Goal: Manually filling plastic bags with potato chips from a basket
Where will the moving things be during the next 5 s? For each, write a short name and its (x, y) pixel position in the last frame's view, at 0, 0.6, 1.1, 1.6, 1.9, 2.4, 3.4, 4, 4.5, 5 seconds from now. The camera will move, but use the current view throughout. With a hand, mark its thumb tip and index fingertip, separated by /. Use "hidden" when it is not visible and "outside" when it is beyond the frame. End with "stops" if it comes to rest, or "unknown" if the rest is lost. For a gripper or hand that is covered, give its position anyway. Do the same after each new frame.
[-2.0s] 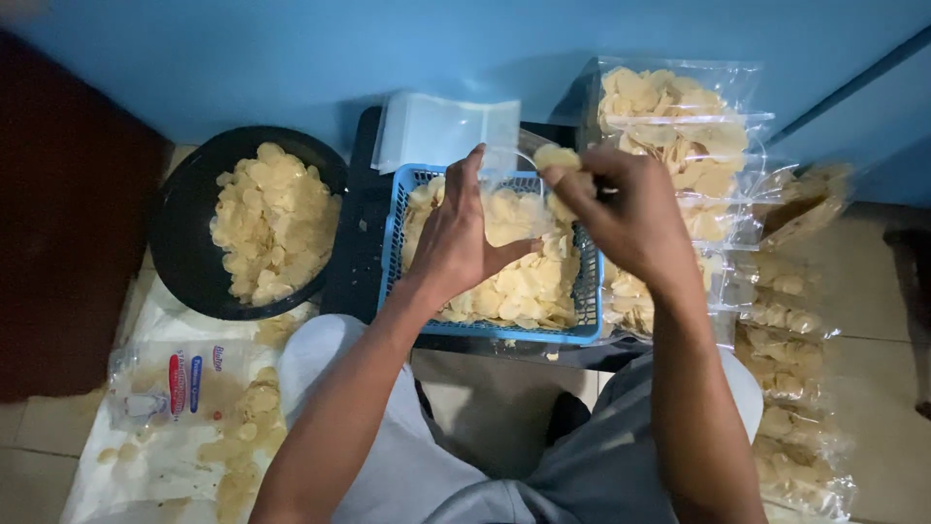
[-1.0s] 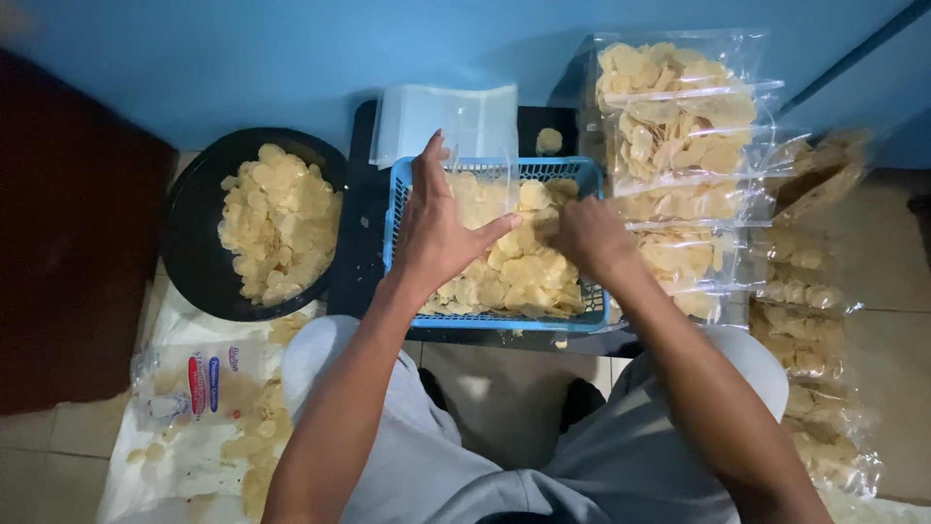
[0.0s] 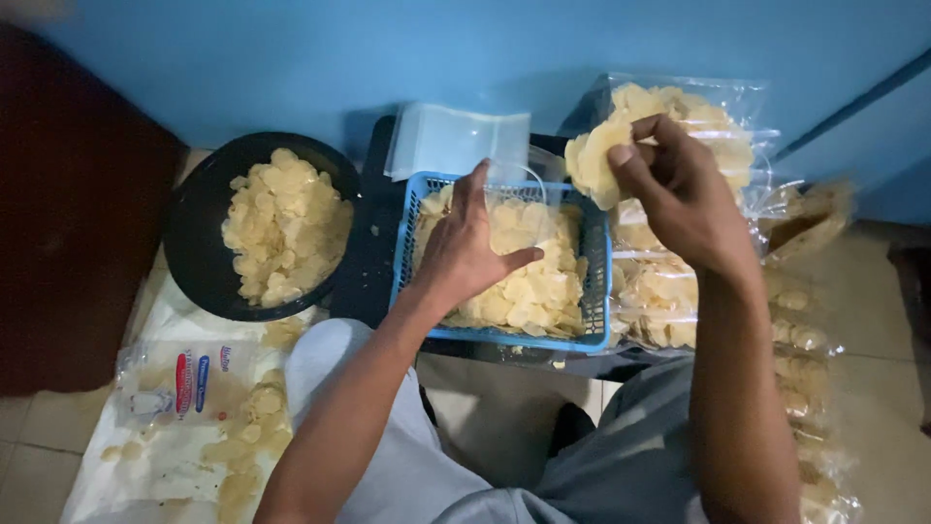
handful of potato chips: (598, 160) (568, 165) (579, 172) hidden hidden hidden hidden hidden hidden hidden
handful of potato chips: hidden hidden hidden hidden hidden hidden (578, 164) (574, 184) hidden hidden
right hand: (618, 154)/(620, 146) (582, 166)/(589, 159) (558, 181)/(578, 177) (564, 173)/(545, 158) (584, 206)/(584, 205) (543, 233)/(541, 221) (586, 177)/(582, 170) (556, 176)/(563, 161) (571, 183)/(560, 155) (582, 234)/(592, 241)

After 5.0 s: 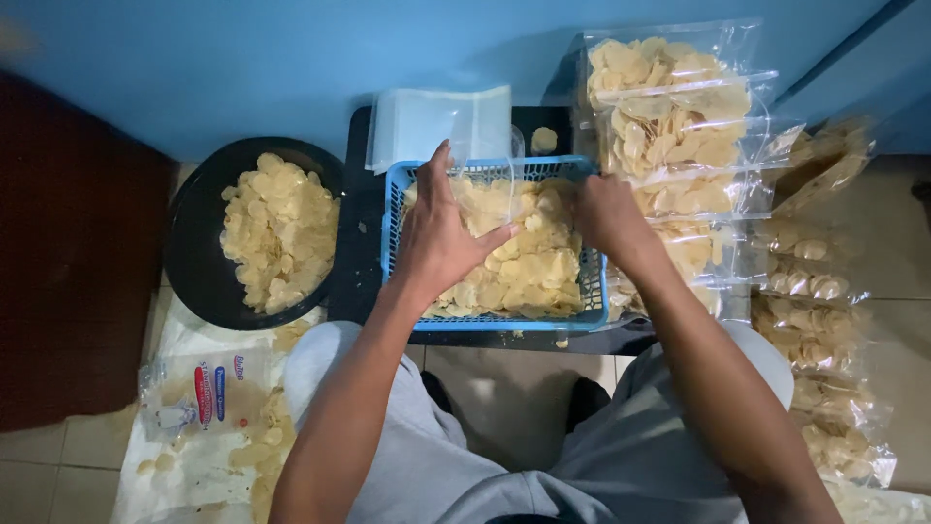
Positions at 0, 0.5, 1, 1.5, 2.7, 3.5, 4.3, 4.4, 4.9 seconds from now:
clear plastic bag: (482, 182) (478, 184) (476, 183) (475, 184) (490, 192) (452, 176) (459, 180) (459, 180) (477, 188)
left hand: (509, 230)/(446, 146) (506, 229)/(441, 146) (506, 228)/(441, 144) (504, 228)/(439, 144) (516, 232)/(453, 147) (496, 198)/(412, 138) (500, 207)/(424, 144) (500, 208)/(424, 145) (514, 225)/(440, 148)
right hand: (567, 209)/(578, 214) (541, 224)/(551, 207) (553, 217)/(550, 202) (545, 213)/(548, 207) (551, 141)/(537, 98) (535, 281)/(546, 261) (560, 293)/(549, 274) (563, 301)/(556, 285) (574, 222)/(575, 207)

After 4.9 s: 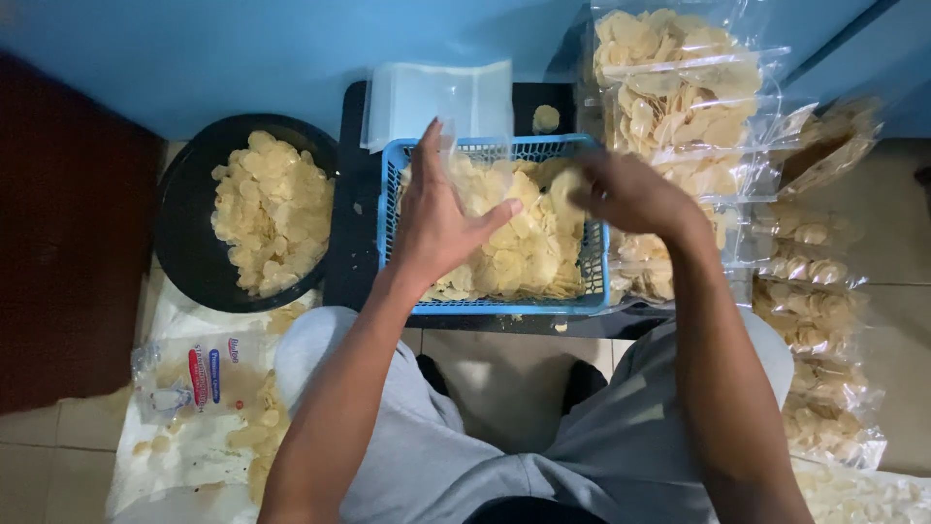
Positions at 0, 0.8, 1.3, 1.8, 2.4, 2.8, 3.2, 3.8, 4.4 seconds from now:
clear plastic bag: (477, 164) (503, 175) (503, 175) (469, 157) (461, 159) (495, 175) (503, 182) stops
handful of potato chips: (572, 192) (547, 119) hidden hidden hidden hidden hidden hidden hidden
handful of potato chips: hidden hidden hidden hidden hidden (577, 145) (559, 119) (549, 123) (533, 152)
left hand: (516, 204)/(439, 122) (534, 222)/(463, 124) (538, 225)/(458, 124) (508, 178)/(419, 109) (503, 194)/(422, 117) (528, 213)/(460, 126) (535, 223)/(467, 131) stops
right hand: (577, 201)/(578, 186) (546, 130)/(565, 112) (537, 120)/(547, 148) (582, 216)/(587, 223) (557, 234)/(575, 228) (592, 139)/(594, 139) (544, 143)/(577, 95) (556, 148)/(567, 83) (545, 143)/(547, 130)

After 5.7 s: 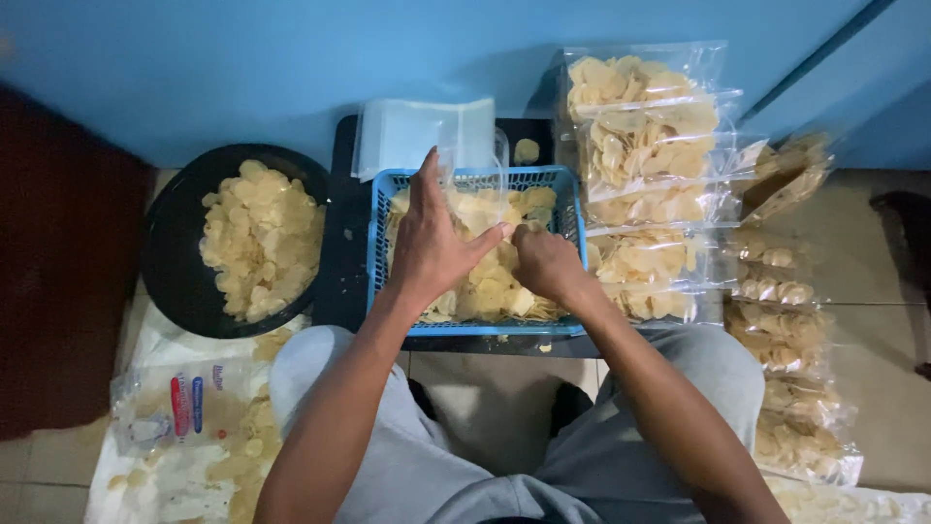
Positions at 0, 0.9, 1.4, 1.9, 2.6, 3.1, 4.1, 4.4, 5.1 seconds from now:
clear plastic bag: (474, 189) (469, 190) (470, 189) (488, 202) (493, 201) (490, 203) (425, 180) (418, 177) (405, 171)
handful of potato chips: hidden hidden hidden (553, 141) (524, 151) hidden hidden hidden hidden
left hand: (503, 225)/(435, 149) (502, 226)/(432, 150) (500, 226)/(432, 148) (515, 243)/(448, 154) (521, 239)/(460, 150) (522, 240)/(456, 151) (471, 197)/(378, 143) (467, 199)/(371, 144) (456, 192)/(362, 144)
right hand: (517, 269)/(523, 246) (511, 278)/(512, 272) (525, 264)/(528, 257) (543, 145)/(559, 138) (523, 159)/(525, 152) (515, 155)/(508, 153) (490, 299)/(507, 254) (505, 266)/(513, 262) (482, 254)/(495, 212)

